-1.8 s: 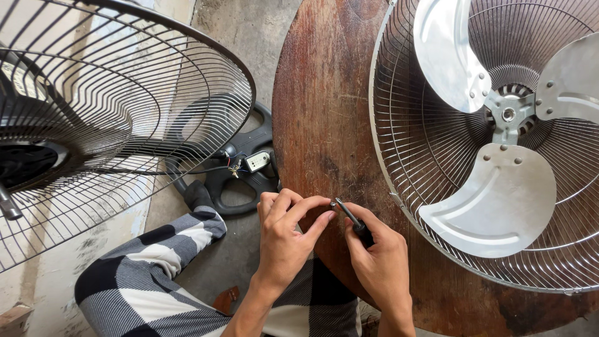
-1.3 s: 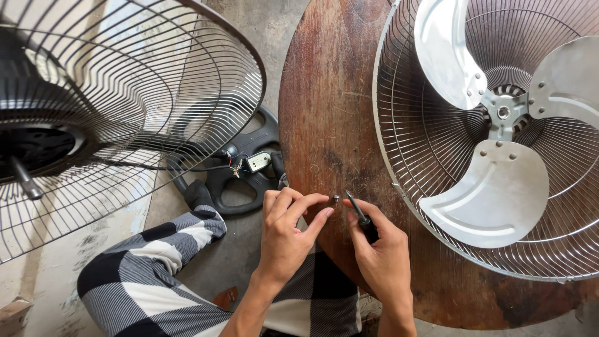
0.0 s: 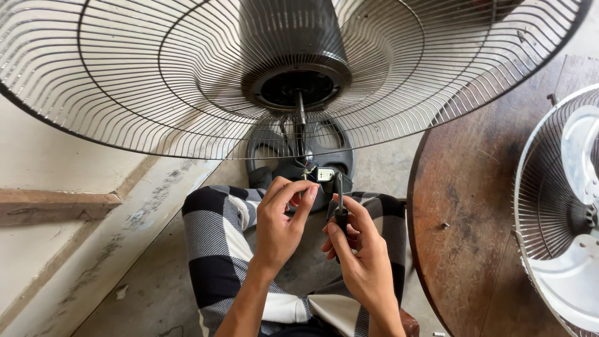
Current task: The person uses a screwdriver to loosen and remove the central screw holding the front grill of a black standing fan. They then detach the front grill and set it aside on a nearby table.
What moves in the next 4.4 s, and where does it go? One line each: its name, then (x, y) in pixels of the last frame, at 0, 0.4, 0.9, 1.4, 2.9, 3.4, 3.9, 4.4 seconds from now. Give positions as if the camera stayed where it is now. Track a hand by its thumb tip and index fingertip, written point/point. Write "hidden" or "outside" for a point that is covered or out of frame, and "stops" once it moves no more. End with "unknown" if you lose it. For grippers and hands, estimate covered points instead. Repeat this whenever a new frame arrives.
black-handled screwdriver: (341, 213) (323, 196) (311, 170) (308, 159) (310, 149) stops
left hand: (314, 191)/(314, 186) (293, 175)/(294, 171) (292, 156)/(296, 153) (296, 139)/(299, 139) (288, 124)/(299, 101) (280, 129)/(281, 121) (300, 132)/(304, 130) (308, 129)/(311, 136)
right hand: (331, 229)/(336, 197) (314, 206)/(320, 179) (304, 178)/(305, 157) (302, 164)/(304, 144) (308, 152)/(304, 138) (308, 152)/(308, 137) (310, 156)/(313, 139) (309, 156)/(308, 139)

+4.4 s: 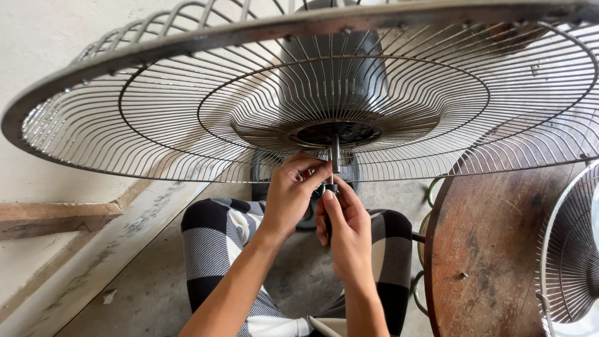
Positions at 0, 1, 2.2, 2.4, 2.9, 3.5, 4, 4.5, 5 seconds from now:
left hand: (330, 168)/(331, 173) (333, 185)/(334, 178) (328, 180)/(332, 175) (329, 182)/(333, 180) (329, 185)/(334, 180) (330, 185)/(335, 179) (330, 184)/(336, 180) (322, 152)/(334, 158) (319, 151)/(327, 154)
right hand: (328, 195)/(326, 174) (331, 201)/(319, 208) (335, 208)/(312, 203) (331, 212)/(314, 211) (332, 211)/(318, 215) (333, 210)/(319, 213) (332, 210)/(319, 212) (339, 210)/(318, 200) (333, 209)/(317, 199)

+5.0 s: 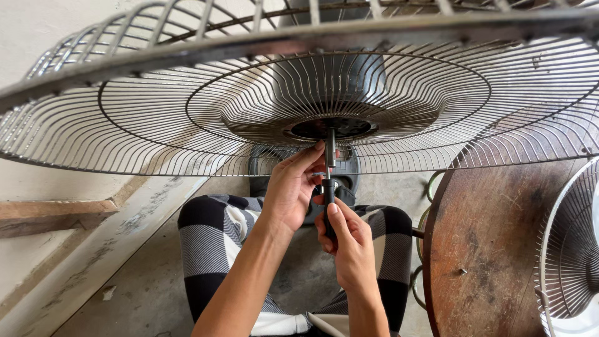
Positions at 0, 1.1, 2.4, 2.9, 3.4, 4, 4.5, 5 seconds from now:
left hand: (318, 148)/(325, 151) (328, 159)/(336, 164) (322, 150)/(332, 155) (323, 166)/(332, 165) (334, 177)/(336, 179) (307, 152)/(320, 156) (313, 148)/(324, 154) (323, 172)/(328, 166)
right hand: (332, 206)/(316, 196) (329, 208)/(321, 195) (333, 210)/(315, 208) (331, 211)/(313, 209) (334, 209)/(316, 208) (332, 213)/(315, 209) (329, 213)/(316, 206) (325, 213)/(321, 199)

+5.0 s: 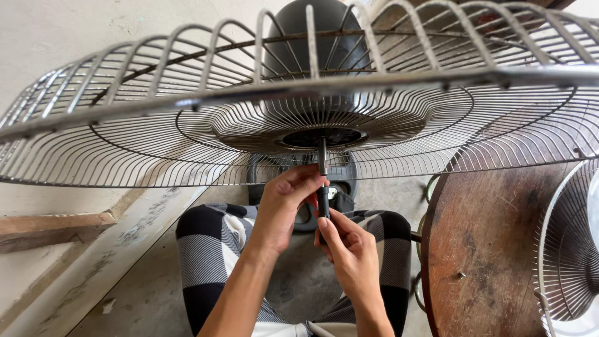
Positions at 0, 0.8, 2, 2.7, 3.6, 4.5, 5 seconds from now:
left hand: (318, 180)/(323, 174) (314, 189)/(321, 181) (319, 191)/(324, 183) (321, 193)/(322, 184) (321, 193)/(317, 180) (320, 192)/(323, 184) (319, 195)/(323, 188)
right hand: (322, 221)/(317, 206) (328, 227)/(307, 226) (333, 227)/(315, 218) (329, 227)/(315, 218) (330, 229)/(311, 224) (326, 231)/(314, 221) (330, 230)/(309, 225)

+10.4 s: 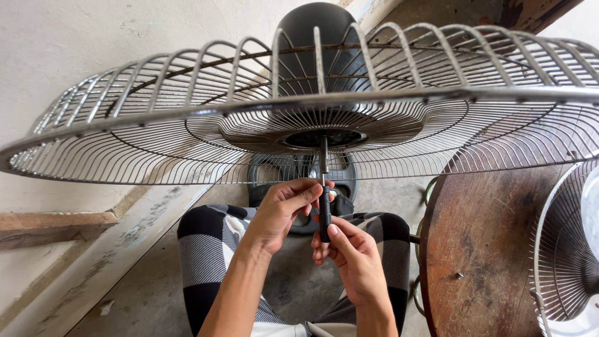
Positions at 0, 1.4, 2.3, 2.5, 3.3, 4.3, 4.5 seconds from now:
left hand: (319, 189)/(330, 187) (306, 157)/(312, 156) (306, 152)/(313, 154) (307, 151)/(315, 154) (313, 153)/(318, 151) stops

